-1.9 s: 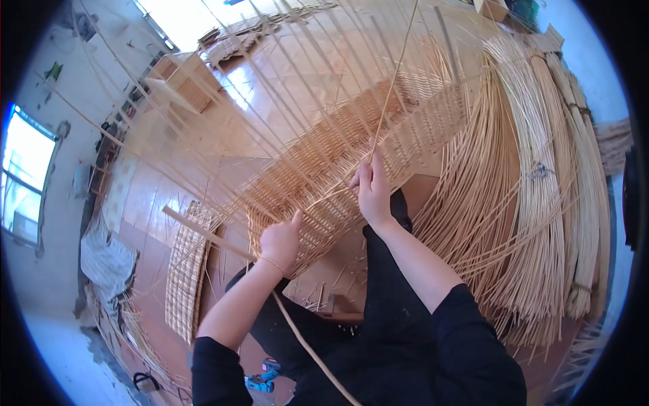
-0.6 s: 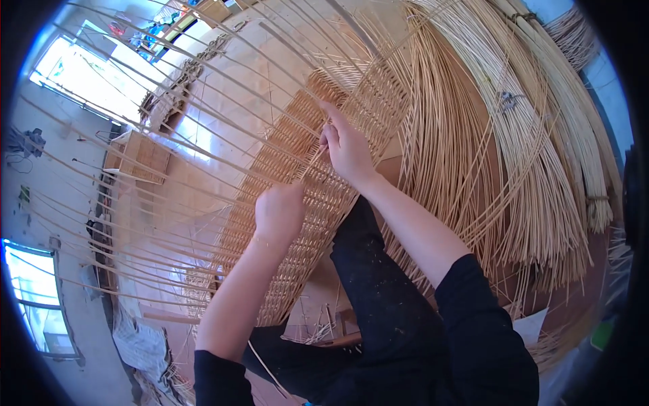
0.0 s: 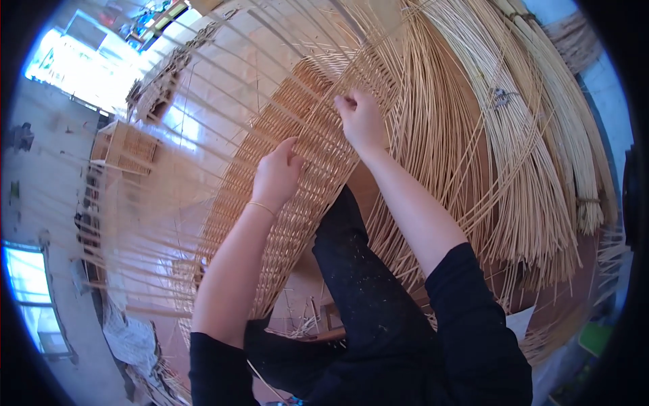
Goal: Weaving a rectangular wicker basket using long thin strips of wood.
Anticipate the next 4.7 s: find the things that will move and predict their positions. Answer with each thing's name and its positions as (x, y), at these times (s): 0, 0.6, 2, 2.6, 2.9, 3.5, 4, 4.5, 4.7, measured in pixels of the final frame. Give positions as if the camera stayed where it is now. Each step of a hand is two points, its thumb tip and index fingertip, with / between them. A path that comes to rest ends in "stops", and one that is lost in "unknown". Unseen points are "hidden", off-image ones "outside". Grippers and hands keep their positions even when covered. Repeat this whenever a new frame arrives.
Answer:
unfinished rectangular wicker basket: (294, 173) (262, 213) (279, 191) (286, 185) (291, 169) (297, 174) (280, 208) (268, 213) (275, 200)
left hand: (295, 156)/(289, 146) (238, 289)/(238, 278) (249, 245)/(246, 247) (254, 223)/(250, 225) (261, 201)/(257, 196) (284, 159)/(274, 147) (203, 305)/(203, 305) (226, 310)/(221, 301) (234, 307)/(228, 301)
right hand: (332, 100)/(340, 97) (267, 300)/(264, 290) (253, 202)/(241, 183) (279, 172)/(271, 148) (224, 158)/(212, 145) (287, 110)/(286, 99) (262, 292)/(260, 287) (252, 336)/(245, 328) (251, 323)/(247, 316)

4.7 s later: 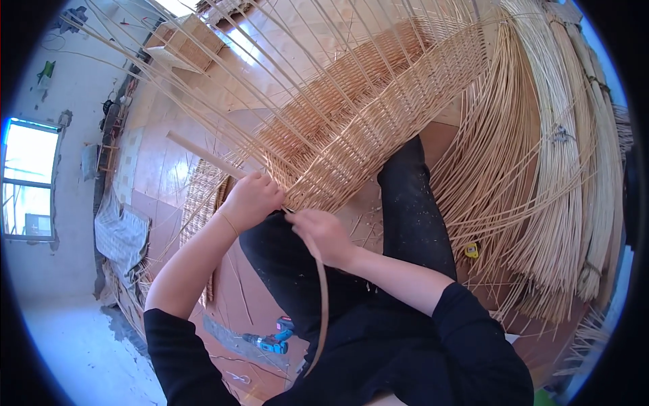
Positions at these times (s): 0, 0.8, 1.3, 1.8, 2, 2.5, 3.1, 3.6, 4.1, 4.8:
unfinished rectangular wicker basket: (370, 112) (377, 110) (374, 107) (377, 106) (379, 107) (385, 101) (403, 97) (404, 106) (410, 100) (401, 96)
yellow tape measure: (472, 250) (472, 250) (472, 250) (472, 250) (472, 250) (472, 250) (472, 250) (469, 245) (466, 252) (438, 160)
left hand: (276, 206)/(274, 196) (283, 197)/(276, 192) (298, 183)/(291, 178) (308, 159)/(304, 149) (317, 150)/(314, 138) (330, 125)/(328, 120) (371, 94)/(371, 87) (368, 81)/(372, 69) (378, 105)/(376, 90) (351, 77)/(344, 78)
right hand: (293, 226)/(292, 217) (254, 136)/(231, 103) (348, 124)/(354, 99) (313, 92)/(302, 63) (371, 106)/(371, 100) (322, 76)/(311, 63) (377, 66)/(373, 51) (468, 245)/(471, 239) (459, 247)/(470, 245) (425, 159)/(436, 159)

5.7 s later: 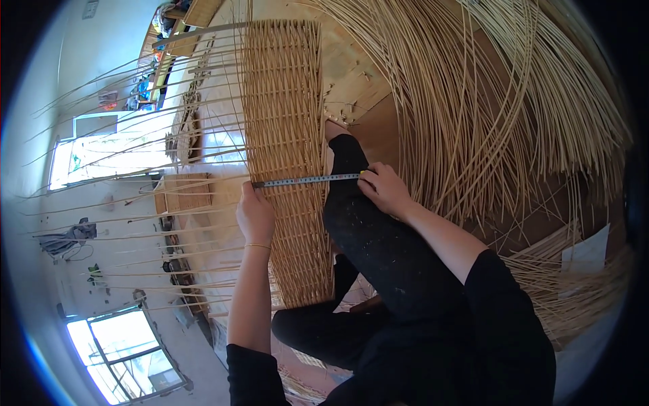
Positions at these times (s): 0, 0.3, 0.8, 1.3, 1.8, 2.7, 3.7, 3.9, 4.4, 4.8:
unfinished rectangular wicker basket: (287, 157) (289, 158) (299, 148) (319, 102) (303, 123) (281, 210) (290, 193) (293, 197) (286, 212) (289, 198)
yellow tape measure: (367, 177) (351, 180) (463, 172) (480, 165) (476, 154) (467, 134) stops
left hand: (259, 190)/(254, 186) (240, 175)/(234, 171) (269, 77)/(257, 68) (313, 108)/(299, 96) (306, 181)/(300, 169) (274, 256)/(274, 242) (296, 163)/(295, 170) (295, 155)/(298, 157) (256, 205)/(259, 194) (282, 242)/(282, 238)
right hand: (364, 187)/(362, 178) (350, 181)/(352, 178) (458, 172)/(458, 175) (478, 152)/(476, 155) (405, 115)/(402, 121) (295, 227)/(300, 217) (288, 120)/(279, 106) (257, 128)/(216, 134) (288, 191)/(281, 175) (287, 208)/(296, 200)

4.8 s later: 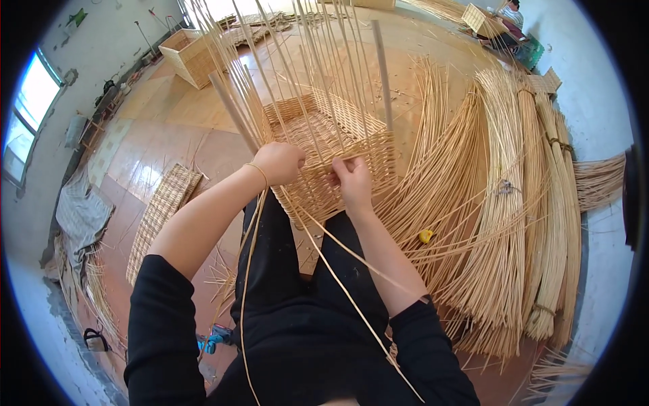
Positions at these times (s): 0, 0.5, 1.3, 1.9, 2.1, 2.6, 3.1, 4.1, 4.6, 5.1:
unfinished rectangular wicker basket: (324, 152) (330, 154) (337, 157) (337, 152) (338, 154) (331, 150) (334, 139) (329, 138) (331, 140) (316, 146)
left hand: (300, 168)/(297, 166) (305, 173)/(302, 166) (349, 144)/(346, 141) (258, 159)/(262, 147) (291, 168)/(300, 150) (339, 178)/(353, 161) (340, 188)/(342, 164) (357, 181)/(349, 146) (361, 202)/(362, 173) (292, 158)/(290, 154)
right hand: (336, 155)/(338, 158) (307, 105)/(308, 74) (375, 110)/(383, 102) (290, 207)/(298, 197) (302, 193)/(308, 187) (355, 195)/(358, 187) (370, 165)/(379, 153) (359, 123)/(363, 111) (396, 144)/(397, 149) (343, 194)/(338, 182)

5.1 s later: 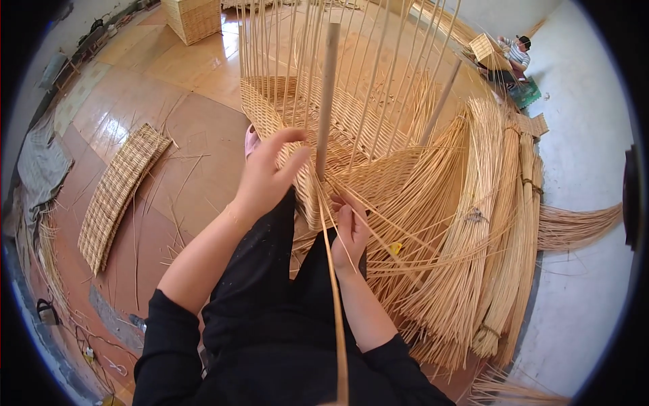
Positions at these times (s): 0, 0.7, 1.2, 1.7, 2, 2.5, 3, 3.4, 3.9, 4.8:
unfinished rectangular wicker basket: (324, 147) (328, 148) (334, 154) (333, 148) (332, 139) (331, 140) (330, 145) (329, 141) (342, 140) (342, 139)
left hand: (301, 158)/(298, 152) (319, 180)/(335, 163) (313, 181)/(330, 165) (313, 184)/(329, 157) (328, 197)/(337, 180) (334, 198)/(334, 183) (335, 190)/(333, 179) (341, 188)/(339, 175) (343, 196)/(337, 180) (293, 155)/(294, 145)
right hand: (345, 207)/(340, 191) (367, 177)/(378, 172) (369, 147)/(384, 119) (327, 207)/(335, 194) (335, 222)/(340, 205) (361, 179)/(368, 177) (394, 142)/(415, 123) (336, 198)/(357, 168) (326, 203)/(359, 172) (424, 193)/(430, 196)

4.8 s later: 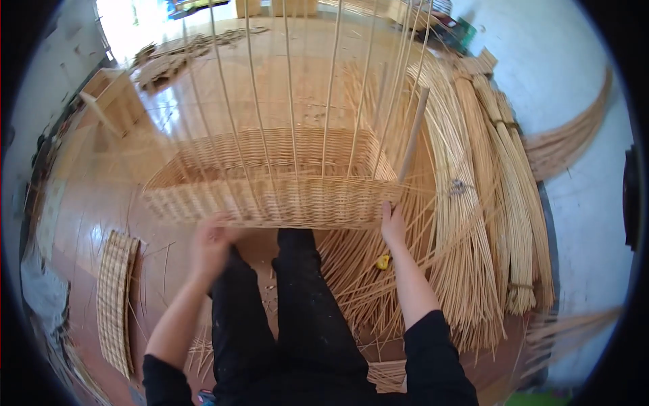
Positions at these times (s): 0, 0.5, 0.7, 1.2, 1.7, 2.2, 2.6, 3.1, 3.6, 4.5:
unfinished rectangular wicker basket: (279, 183) (283, 189) (277, 190) (285, 215) (185, 260) (204, 235) (238, 214) (252, 214) (264, 222) (226, 242)
left hand: (227, 232)/(224, 221) (116, 203)/(121, 205) (117, 194)/(127, 199) (182, 190)/(199, 222) (279, 276)/(277, 255) (126, 276)/(129, 269) (140, 180)/(157, 184) (181, 191)/(189, 200) (174, 218)/(173, 220) (83, 183)/(103, 185)
right hand: (385, 201)/(395, 198) (350, 242)/(357, 233) (306, 278)/(304, 268) (227, 295)/(254, 259) (248, 312)/(266, 277) (276, 239)/(285, 226) (318, 194)/(331, 178) (297, 187)/(305, 184) (244, 215)/(229, 189) (285, 80)/(285, 102)

